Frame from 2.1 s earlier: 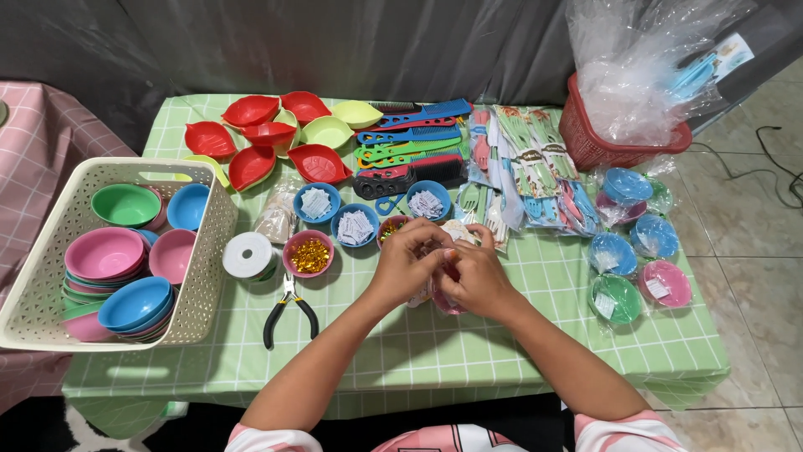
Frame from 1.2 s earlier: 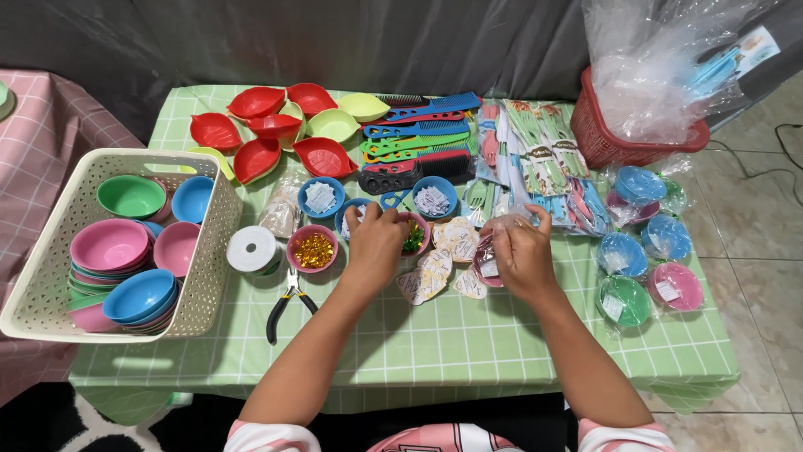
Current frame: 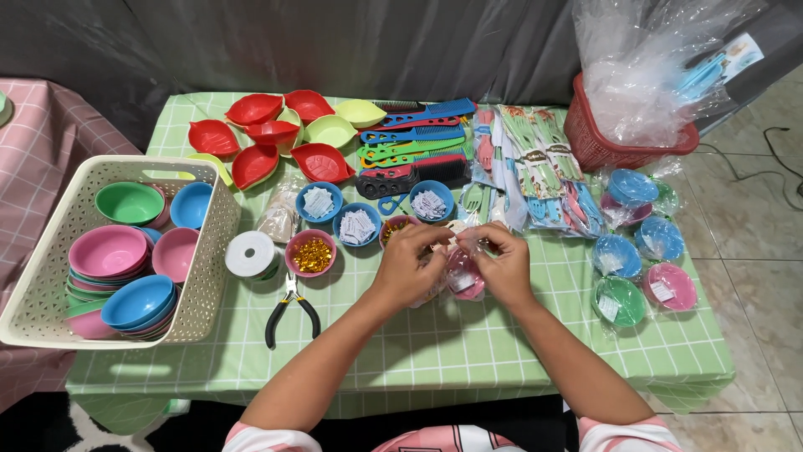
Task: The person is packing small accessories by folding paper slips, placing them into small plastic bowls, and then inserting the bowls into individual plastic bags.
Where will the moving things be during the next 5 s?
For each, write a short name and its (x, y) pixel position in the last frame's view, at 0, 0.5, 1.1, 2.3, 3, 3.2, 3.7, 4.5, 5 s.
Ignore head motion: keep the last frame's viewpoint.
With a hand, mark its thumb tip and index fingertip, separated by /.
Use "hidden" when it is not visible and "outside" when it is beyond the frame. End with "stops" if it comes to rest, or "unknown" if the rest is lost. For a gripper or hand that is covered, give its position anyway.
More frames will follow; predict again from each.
pink bowl wrapped in clear bag: (463, 276) (466, 286) (447, 267) (449, 275) (441, 284) (440, 279) (441, 274) (439, 287) (435, 290)
left hand: (444, 248)/(455, 236) (462, 258)/(469, 251) (449, 241)/(454, 236) (455, 248)/(465, 246) (458, 260)/(459, 259) (452, 250)/(455, 247) (450, 243)/(456, 235) (457, 260)/(440, 248) (458, 270)/(446, 240)
right hand: (457, 242)/(459, 239) (460, 256)/(465, 251) (465, 248)/(465, 239) (452, 253)/(457, 248) (449, 257)/(458, 263) (460, 243)/(452, 227) (458, 250)/(478, 205) (453, 267)/(452, 244) (452, 268)/(457, 261)

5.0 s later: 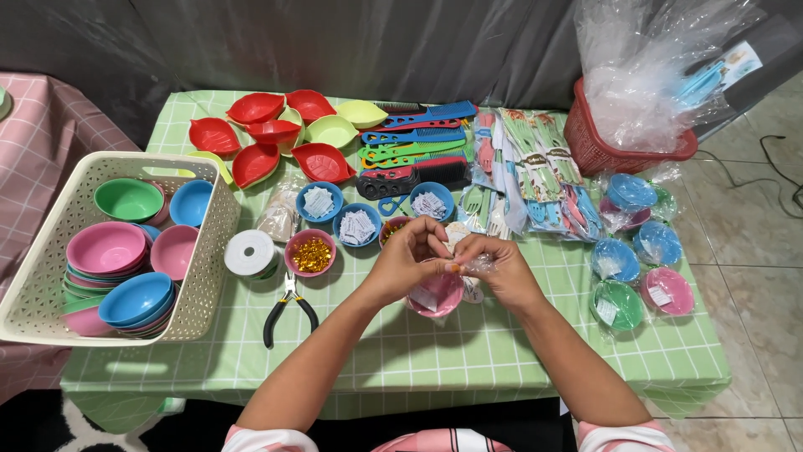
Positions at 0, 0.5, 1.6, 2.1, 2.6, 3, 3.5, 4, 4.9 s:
pink bowl wrapped in clear bag: (435, 291) (441, 275) (457, 264) (463, 267) (458, 275) (454, 272) (457, 274) (459, 291) (449, 280)
shiny green twist tie: hidden hidden (464, 241) (466, 247) (463, 245) (460, 249) (456, 254) (453, 259) hidden
left hand: (458, 271)/(446, 242) (446, 246)/(449, 242) (462, 253)/(466, 251) (469, 261)/(471, 260) (460, 249)/(462, 244) (456, 248)/(457, 245) (455, 240)/(456, 248) (454, 252)/(455, 260) (454, 253)/(456, 243)
right hand: (452, 269)/(457, 263) (449, 254)/(455, 247) (464, 242)/(468, 235) (467, 243)/(467, 237) (462, 245)/(468, 237) (457, 247)/(463, 240) (455, 249)/(462, 245) (448, 260)/(456, 261) (454, 246)/(457, 240)

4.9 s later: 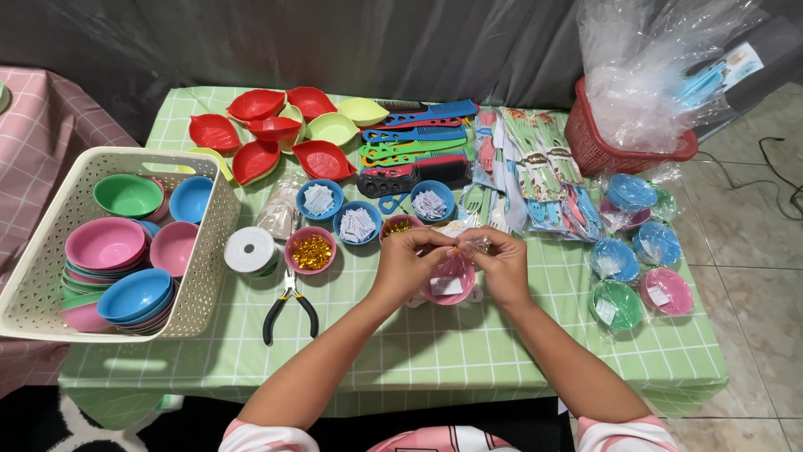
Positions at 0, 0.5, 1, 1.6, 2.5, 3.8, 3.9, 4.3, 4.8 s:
pink bowl wrapped in clear bag: (448, 277) (453, 279) (453, 270) (621, 247) stops
clear plastic bag: hidden hidden hidden hidden (680, 106) (444, 263) (444, 268) (449, 282) (454, 297)
left hand: (454, 251)/(456, 241) (450, 250)/(453, 247) (442, 240)/(434, 244) (432, 234)/(425, 202) (422, 225)/(416, 207) (429, 224)/(431, 223) (429, 221)/(429, 221) (425, 224)/(430, 210) (442, 240)/(443, 239)
right hand: (454, 244)/(457, 238) (451, 239)/(450, 234) (452, 252)/(452, 233) (647, 215)/(664, 204) (711, 81)/(701, 110) (464, 233)/(459, 218) (436, 270)/(449, 212) (453, 268)/(452, 208) (457, 247)/(457, 239)

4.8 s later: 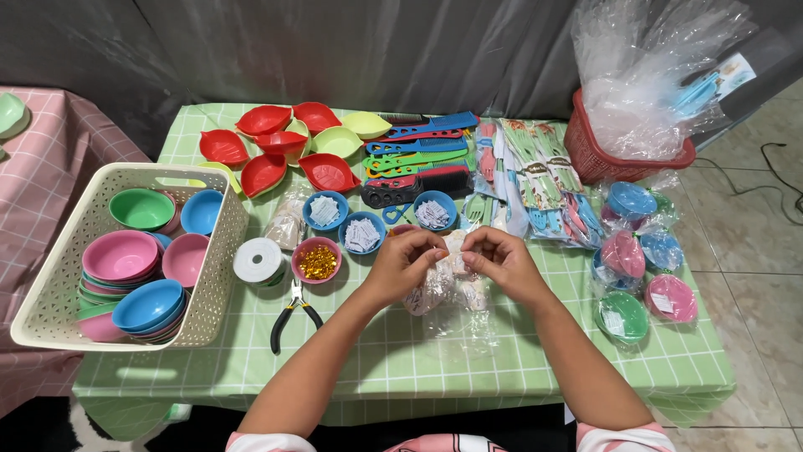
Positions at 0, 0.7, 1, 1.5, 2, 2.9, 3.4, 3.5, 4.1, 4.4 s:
small pink plastic bowl: (120, 255) (120, 255) (120, 255) (167, 212) (469, 222) (462, 239) (468, 235) (466, 236) (461, 239) (451, 251)
clear plastic bag: (459, 305) (452, 299) (494, 276) (480, 288) (459, 295) (507, 296) (499, 303) (496, 303) (494, 307) (485, 315)
left hand: (447, 250)/(447, 249) (419, 261)/(431, 230) (138, 216)/(83, 210) (129, 209)/(110, 206) (450, 226)/(431, 232) (456, 260)/(446, 212) (340, 202)/(336, 195) (329, 212)/(318, 200) (365, 201)/(382, 192) (436, 238)/(445, 235)
right hand: (462, 256)/(461, 248) (492, 248)/(490, 254) (528, 232)/(530, 239) (508, 243)/(505, 248) (485, 257)/(481, 266) (486, 237)/(475, 209) (493, 231)/(484, 204) (490, 232)/(480, 205) (485, 236)/(474, 211) (470, 245)/(458, 221)

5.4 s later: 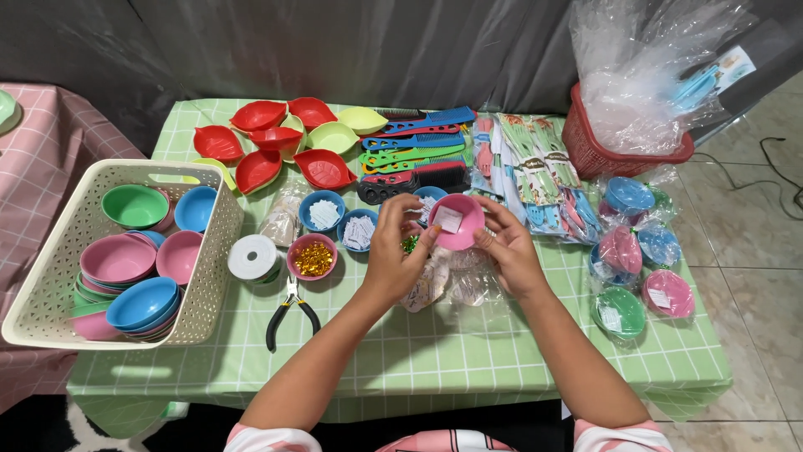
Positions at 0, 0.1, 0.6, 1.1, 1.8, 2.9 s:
small pink plastic bowl: (455, 222) (465, 213) (461, 227) (457, 250) (451, 278) (445, 264)
clear plastic bag: (474, 289) (469, 283) (451, 276) (457, 298) (448, 305) (454, 269)
folded white paper slip: (448, 220) (455, 210) (454, 222) (457, 252) (448, 282) hidden
left hand: (435, 224)/(423, 206) (451, 246)/(424, 217) (448, 241)/(440, 219) (448, 236)/(442, 217) (445, 238)/(438, 237) (474, 281)/(448, 228)
right hand: (473, 228)/(476, 195) (478, 224)/(486, 189) (480, 226)/(474, 200) (476, 231)/(458, 221) (483, 242)/(482, 249) (461, 250)/(467, 247)

